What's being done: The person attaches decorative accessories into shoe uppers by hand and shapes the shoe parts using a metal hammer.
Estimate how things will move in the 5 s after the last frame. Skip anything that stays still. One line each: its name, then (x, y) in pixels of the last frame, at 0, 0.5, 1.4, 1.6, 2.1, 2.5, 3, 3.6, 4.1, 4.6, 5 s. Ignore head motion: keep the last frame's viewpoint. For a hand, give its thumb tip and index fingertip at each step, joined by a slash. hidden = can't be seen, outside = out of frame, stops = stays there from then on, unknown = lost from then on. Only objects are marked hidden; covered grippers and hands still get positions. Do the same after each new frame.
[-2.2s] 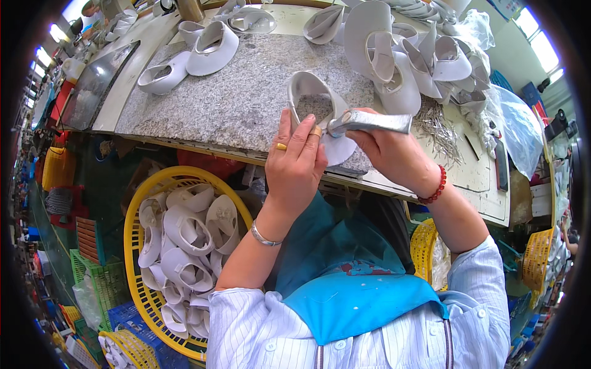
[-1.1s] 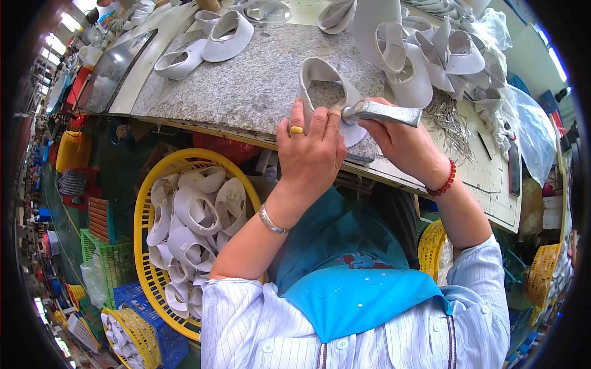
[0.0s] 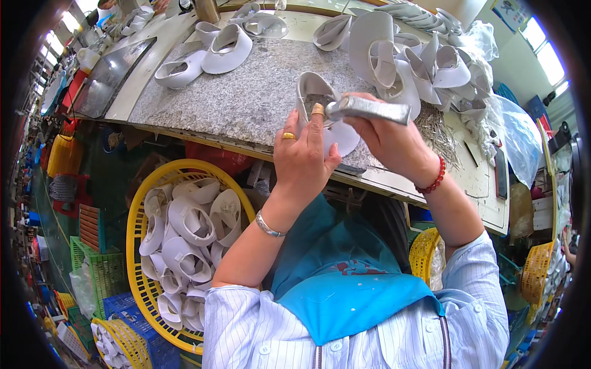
metal hammer with wooden handle: (369, 110) (373, 105) (484, 200) (489, 198) (518, 201) stops
white shoe upper: (324, 111) (325, 105) (248, 37) stops
white shoe upper: (374, 48) (374, 48) (369, 41) (387, 48) (358, 75) (321, 106) (347, 99) (328, 108) stops
small white decorative bow: hidden hidden hidden hidden hidden hidden hidden (445, 153) (436, 158) (434, 159) (431, 157)
left hand: (328, 147)/(317, 107) (328, 143)/(318, 102) (342, 47)/(334, 34) (367, 51)/(372, 46) (339, 70)/(343, 71) (308, 85)/(309, 83) (361, 110)/(370, 91) (438, 142)/(444, 148) (433, 153)/(433, 146) (429, 159)/(430, 151) (428, 157)/(427, 151)
right hand: (348, 120)/(344, 112) (353, 123)/(349, 112) (474, 199)/(482, 182) (474, 191)/(480, 175) (378, 80)/(379, 59) (395, 86)/(391, 76) (469, 131)/(469, 133) (448, 159)/(452, 150) (446, 168)/(448, 158) (442, 139)/(442, 139) (445, 140)/(442, 140)

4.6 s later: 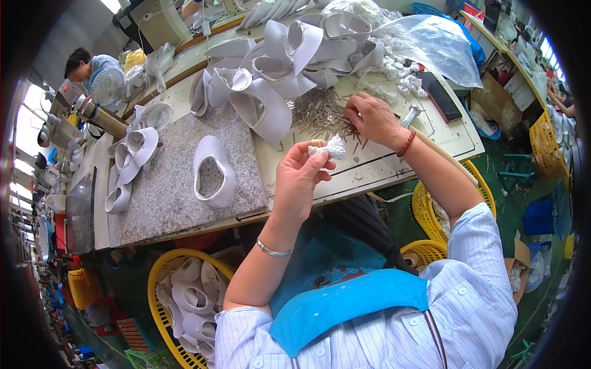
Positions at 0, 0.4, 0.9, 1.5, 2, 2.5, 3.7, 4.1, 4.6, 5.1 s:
small white decorative bow: (330, 149) (328, 148) (325, 150) (323, 158) (323, 160) (324, 164) (328, 171) (322, 166) (318, 165) (305, 159)
thin metal fastener strip: hidden (349, 119) (332, 153) (332, 159) (329, 160) (333, 163) hidden hidden hidden hidden
left hand: (323, 153)/(323, 143) (323, 150)/(323, 143) (318, 155)/(323, 147) (315, 161)/(320, 154) (317, 163)/(321, 156) (317, 164)/(326, 161) (330, 171)/(324, 161) (329, 170)/(325, 163) (322, 165)/(325, 161) (306, 166)/(306, 159)
right hand: (347, 113)/(349, 111) (348, 113)/(347, 113) (339, 156)/(335, 151) (340, 163)/(335, 160) (337, 164)/(334, 161) (339, 166)/(337, 160) (337, 168)/(336, 164) (328, 172)/(329, 164) (333, 164)/(326, 160) (317, 163)/(310, 149)

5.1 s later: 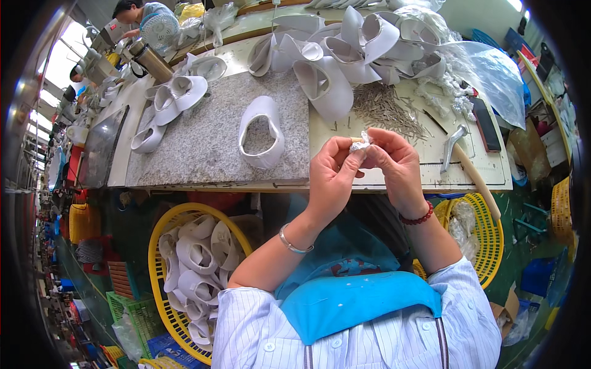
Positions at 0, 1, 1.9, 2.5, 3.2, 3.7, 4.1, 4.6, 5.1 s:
white shoe upper: (260, 132) (309, 144) (338, 161) (352, 166) (351, 159) (357, 157) (360, 154) (355, 154) (350, 155)
small white decorative bow: (360, 144) (343, 191) (340, 196) (351, 189) (364, 180) (367, 170) (370, 178) (368, 171) (367, 173)
left hand: (360, 150)/(361, 144) (268, 130)/(287, 144) (301, 153)/(322, 156) (347, 165)/(353, 154) (336, 166)/(336, 143) (350, 173)/(353, 160) (356, 174)/(355, 162) (351, 173)/(350, 163) (341, 169)/(342, 162)
right hand: (370, 150)/(366, 136) (351, 186)/(343, 168) (339, 197)/(336, 189) (369, 184)/(362, 174) (353, 175)/(356, 158) (358, 176)/(366, 158) (364, 167)/(366, 153) (359, 173)/(361, 162) (355, 170)/(357, 158)

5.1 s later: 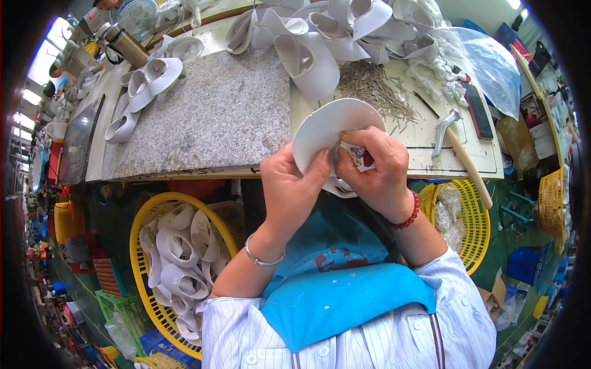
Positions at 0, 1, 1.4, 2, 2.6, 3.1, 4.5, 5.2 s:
white shoe upper: (337, 137) (351, 134) (351, 133) (353, 131) (355, 133) (357, 135) (367, 131) (363, 128)
small white decorative bow: (356, 157) (355, 160) (355, 162) (356, 157) (361, 156) (363, 152) (376, 147) (360, 147)
left hand: (327, 152)/(328, 144) (342, 177)/(334, 138) (343, 174)/(339, 142) (335, 168)/(333, 139) (337, 165)/(336, 138) (343, 164)/(340, 139) (352, 160)/(353, 128) (350, 161)/(347, 128)
right hand: (342, 153)/(345, 140) (340, 150)/(350, 140) (341, 150)/(353, 147) (343, 152)/(352, 136) (345, 154)/(355, 140) (347, 155)/(355, 141) (357, 145)/(374, 130) (355, 149)/(362, 135)

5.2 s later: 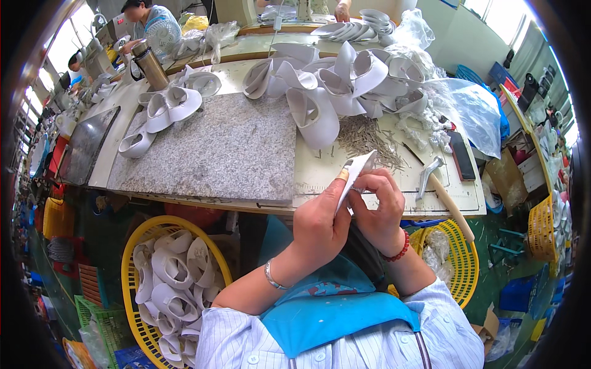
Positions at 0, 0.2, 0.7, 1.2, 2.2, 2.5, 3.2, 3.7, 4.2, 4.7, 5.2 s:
metal hammer with wooden handle: (443, 196) (443, 196) (443, 196) (443, 196) (443, 196) (443, 196) (445, 172) (316, 187) (313, 185) (310, 180) (284, 164)
white shoe upper: (356, 173) (348, 179) (350, 182) (349, 185) (355, 196) (315, 162) (256, 165) (256, 166) (254, 166) stops
left hand: (343, 201)/(343, 173) (339, 194)/(340, 173) (341, 191)/(341, 174) (342, 193)/(342, 177) (346, 202)/(347, 184) (304, 178)/(315, 162) (263, 198)/(258, 177) (264, 199)/(254, 178) stops
right hand: (348, 191)/(355, 179) (352, 195)/(354, 179) (355, 192)/(357, 183) (355, 198)/(365, 201) (359, 194)/(365, 176) (411, 181)/(418, 163) (442, 173)/(436, 168) (302, 163)/(294, 169) (297, 166)/(295, 170) (295, 164)/(303, 174) (287, 177)/(285, 165)

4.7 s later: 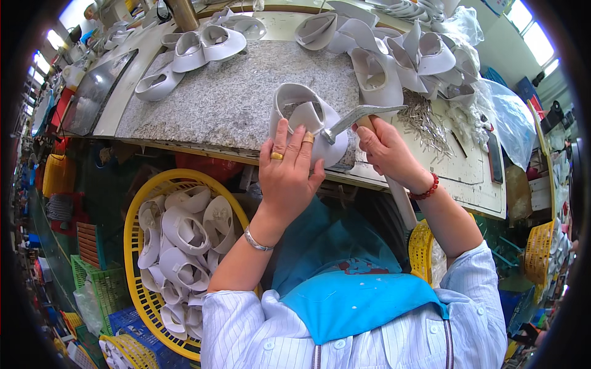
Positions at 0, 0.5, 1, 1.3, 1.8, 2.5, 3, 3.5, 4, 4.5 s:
metal hammer with wooden handle: (379, 149) (363, 126) (363, 113) (357, 112) (355, 117) (367, 131) (358, 124) (354, 126) (354, 126) (362, 107)
left hand: (315, 160)/(306, 137) (318, 160)/(308, 137) (317, 159)/(306, 137) (318, 158)/(306, 135) (318, 159)/(308, 136) (315, 155)/(315, 128) (317, 153)/(310, 129) (319, 155)/(308, 130) (317, 153)/(309, 130) (316, 153)/(302, 125)
right hand: (357, 129)/(361, 141) (353, 141)/(353, 127) (355, 132)/(355, 120) (354, 131)/(353, 117) (348, 139)/(346, 133) (351, 144)/(350, 134) (345, 136)/(343, 128) (346, 137)/(341, 125) (345, 139)/(342, 122) (344, 125)/(339, 113)

